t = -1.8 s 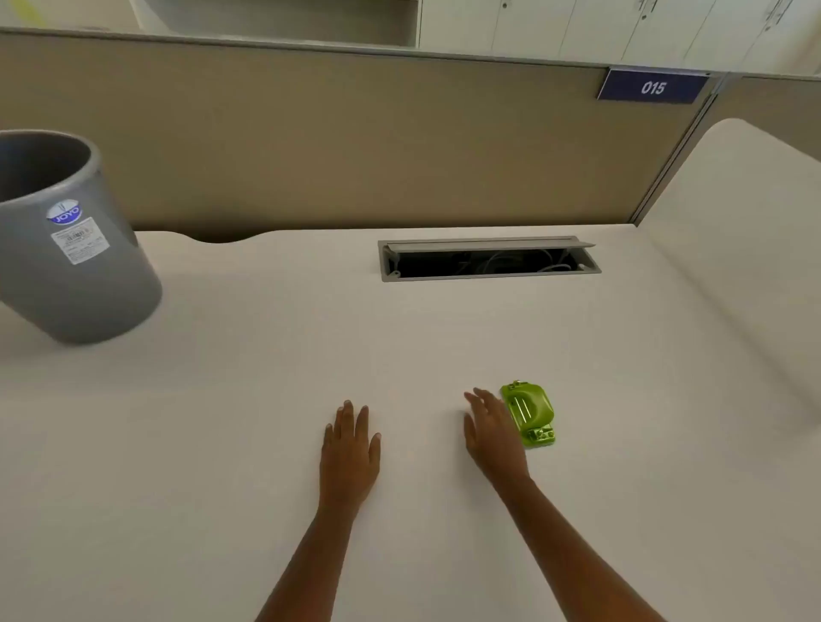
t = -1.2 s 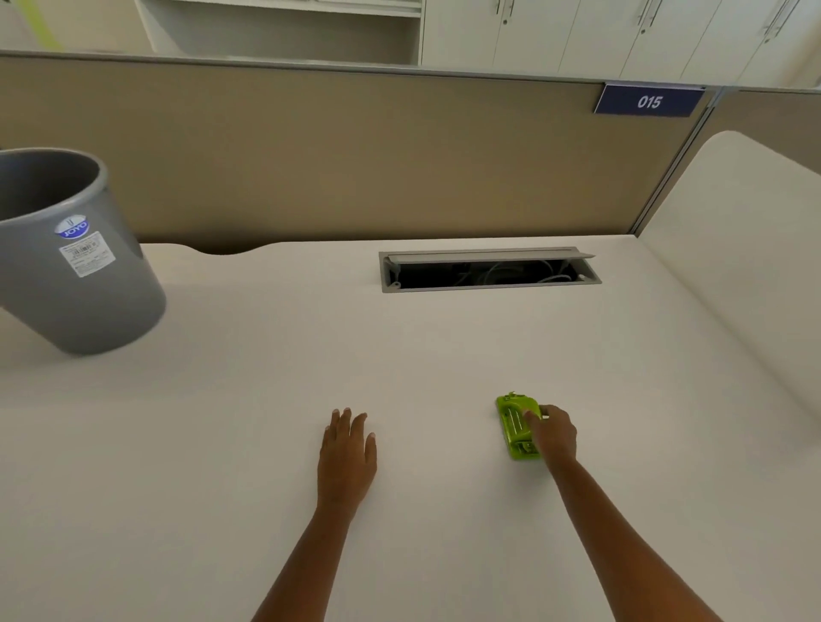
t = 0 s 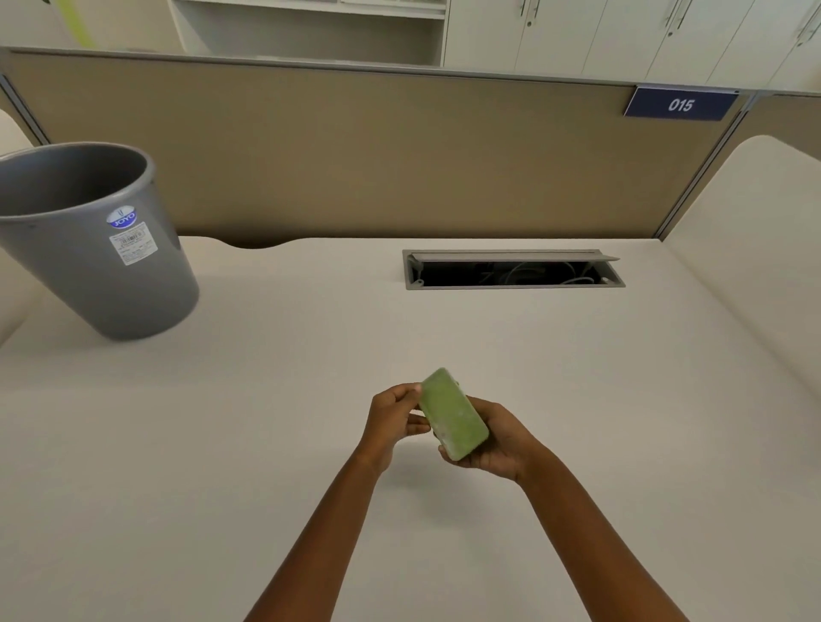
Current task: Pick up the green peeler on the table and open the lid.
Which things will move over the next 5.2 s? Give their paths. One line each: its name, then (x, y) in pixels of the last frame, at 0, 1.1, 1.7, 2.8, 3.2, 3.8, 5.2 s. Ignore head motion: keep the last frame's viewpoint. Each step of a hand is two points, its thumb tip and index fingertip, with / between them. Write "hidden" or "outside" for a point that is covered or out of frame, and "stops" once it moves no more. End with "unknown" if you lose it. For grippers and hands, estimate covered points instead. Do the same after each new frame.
green peeler (hole-punch-like body): (454, 414) (430, 417) (431, 422) (404, 390) (407, 371) (405, 357) (415, 383)
left hand: (421, 385)/(434, 389) (409, 386)/(429, 390) (398, 378)/(439, 392) (362, 366)/(411, 363) (370, 353)/(403, 339) (364, 347)/(391, 327) (379, 357)/(407, 344)
right hand: (451, 402)/(436, 411) (426, 387)/(427, 386) (439, 375)/(441, 401) (437, 400)/(418, 402) (441, 387)/(428, 391) (441, 371)/(424, 374) (428, 355)/(430, 355)

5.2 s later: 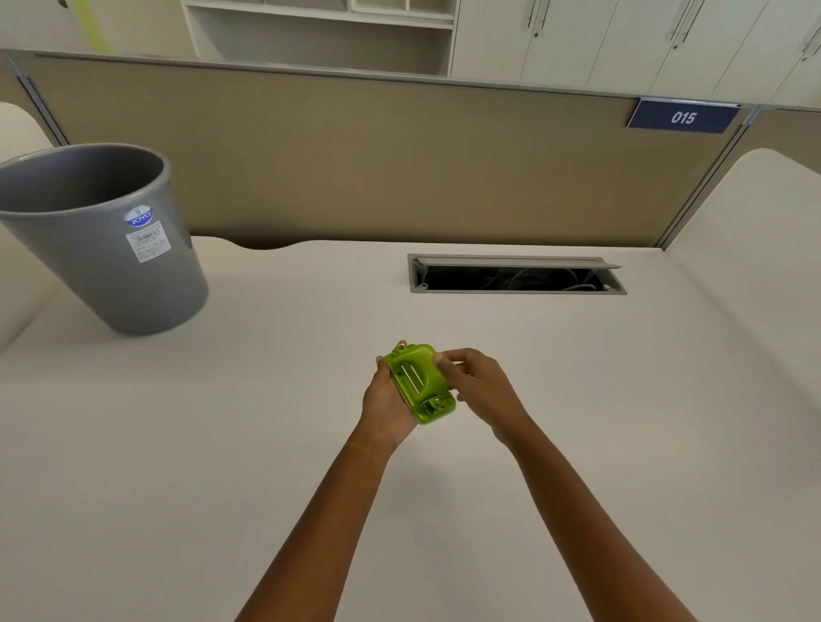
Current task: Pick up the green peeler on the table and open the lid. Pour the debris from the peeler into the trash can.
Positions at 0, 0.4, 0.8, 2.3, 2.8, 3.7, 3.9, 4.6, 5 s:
green peeler (hole-punch-like body): (419, 382) (428, 380) (458, 358) (497, 426) (488, 444) hidden hidden hidden hidden
clear plastic debris tray: hidden (420, 400) (432, 390) (410, 386) (410, 382) (263, 284) (211, 233) (104, 149) (71, 200)
left hand: (384, 356)/(412, 345) (390, 363)/(427, 354) (402, 358)/(435, 350) (379, 355)/(419, 357) (377, 353)/(421, 352) (60, 233)/(28, 244) (19, 210)/outside (9, 209)/outside (6, 208)/outside
right hand: (432, 355)/(434, 356) (436, 365)/(434, 376) (456, 355)/(452, 357) (496, 418)/(504, 419) (448, 368)/(436, 384) (277, 282)/(270, 281) (229, 233)/(220, 231) (121, 152)/(121, 147) (91, 189)/(86, 190)

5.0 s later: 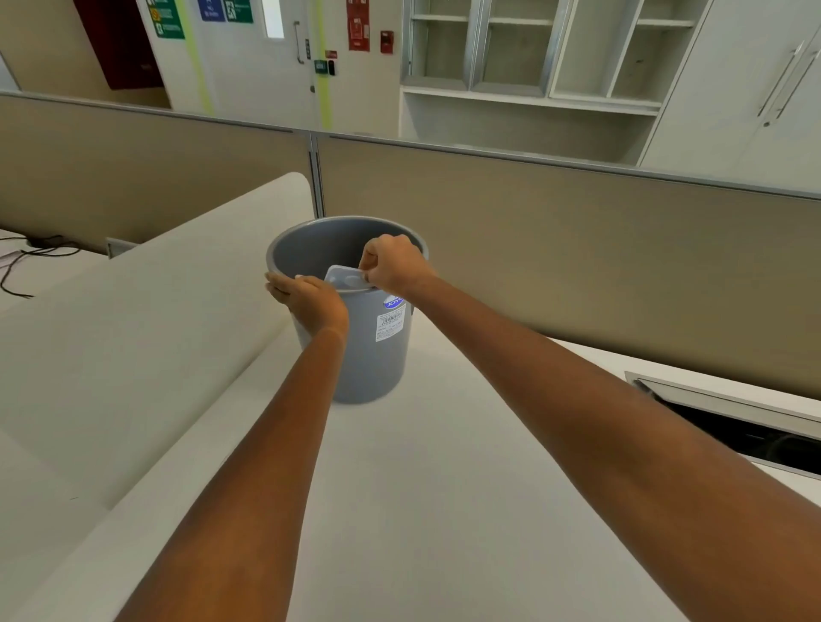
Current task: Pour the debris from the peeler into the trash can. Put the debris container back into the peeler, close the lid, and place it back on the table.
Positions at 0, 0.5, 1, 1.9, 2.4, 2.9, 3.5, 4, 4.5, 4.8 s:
clear plastic debris tray: (349, 278) (361, 263) (408, 255) (363, 265) (373, 274) (366, 276) (379, 250) (446, 292) (621, 505) outside
left hand: (296, 277)/(266, 272) (297, 279)/(268, 275) (297, 276)/(267, 272) (296, 278)/(269, 272) (296, 280)/(268, 273) (295, 281)/(268, 274) (298, 278)/(268, 273) (370, 280)/(333, 269) (587, 465)/(643, 504) (694, 612)/outside
right hand: (371, 271)/(362, 269) (387, 249)/(377, 246) (406, 278)/(423, 253) (370, 261)/(361, 232) (380, 267)/(364, 229) (371, 262)/(357, 231) (410, 254)/(411, 240) (482, 290)/(478, 276) (653, 468)/(635, 450) (735, 614)/(718, 597)

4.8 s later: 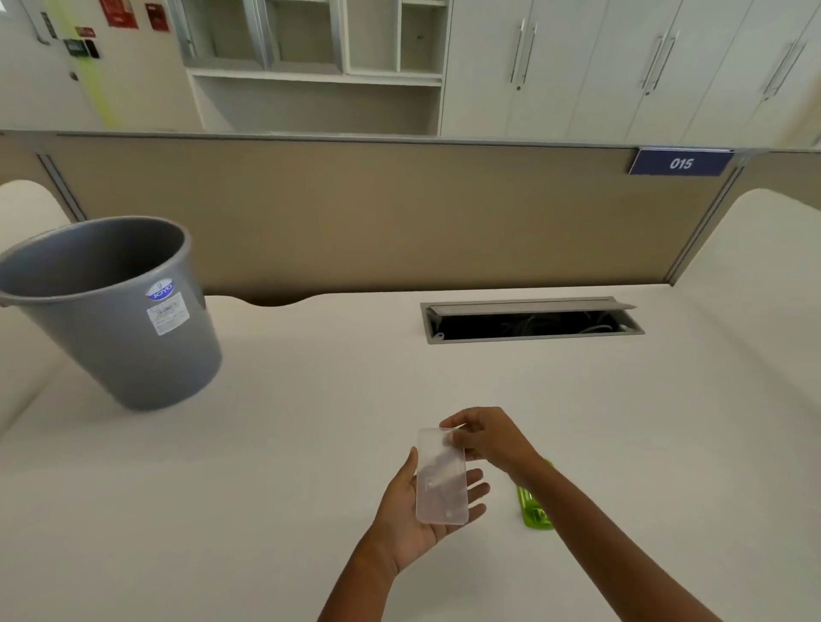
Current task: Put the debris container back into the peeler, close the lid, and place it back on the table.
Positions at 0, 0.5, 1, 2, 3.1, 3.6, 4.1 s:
green peeler (hole-punch-like body): (535, 500) (535, 500) (536, 496) (471, 501) stops
clear plastic debris tray: (441, 476) (459, 501) (453, 504) hidden hidden hidden hidden
left hand: (422, 445)/(475, 469) (439, 475)/(477, 478) (430, 479)/(466, 475) (442, 482)/(482, 482) (446, 481)/(488, 499) (448, 480)/(484, 490) (452, 478)/(483, 485)
right hand: (448, 436)/(439, 430) (548, 469)/(548, 449) (539, 489)/(540, 486) (476, 493)/(477, 488) (488, 472)/(482, 478) (481, 460)/(475, 469) (477, 458)/(476, 471)

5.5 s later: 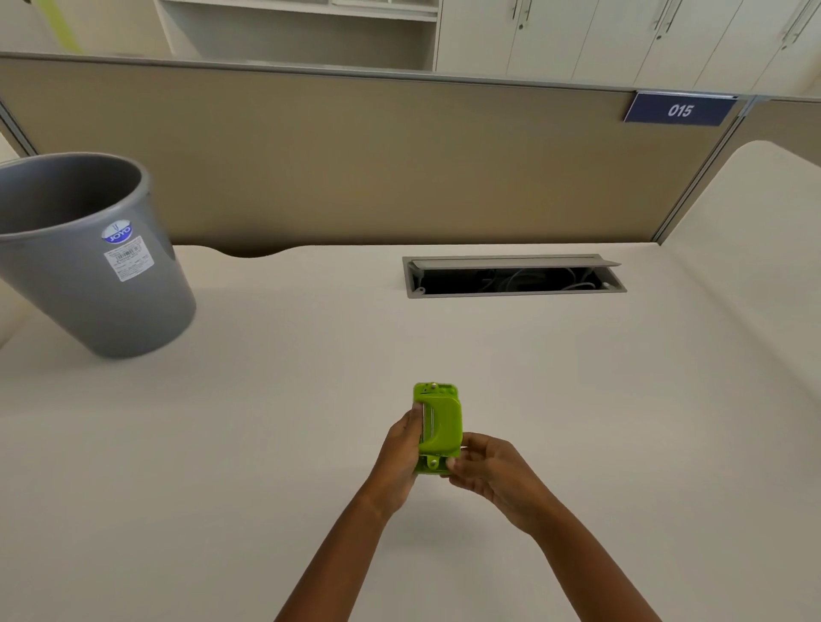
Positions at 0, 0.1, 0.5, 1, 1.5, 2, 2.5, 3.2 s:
green peeler (hole-punch-like body): (437, 427) (438, 425) (446, 413) (443, 414) (432, 429) (473, 430) (524, 427) (529, 434)
left hand: (419, 401)/(451, 407) (416, 405)/(452, 411) (427, 446)/(439, 437) (425, 446)/(435, 443) (415, 434)/(431, 435) (433, 431)/(445, 428) (411, 505)/(402, 465) (399, 507)/(389, 469)
right hand: (444, 462)/(435, 442) (447, 454)/(438, 439) (452, 441)/(443, 426) (449, 448)/(444, 430) (452, 419)/(439, 421) (480, 424)/(476, 413) (532, 421)/(535, 418) (539, 428)/(544, 429)

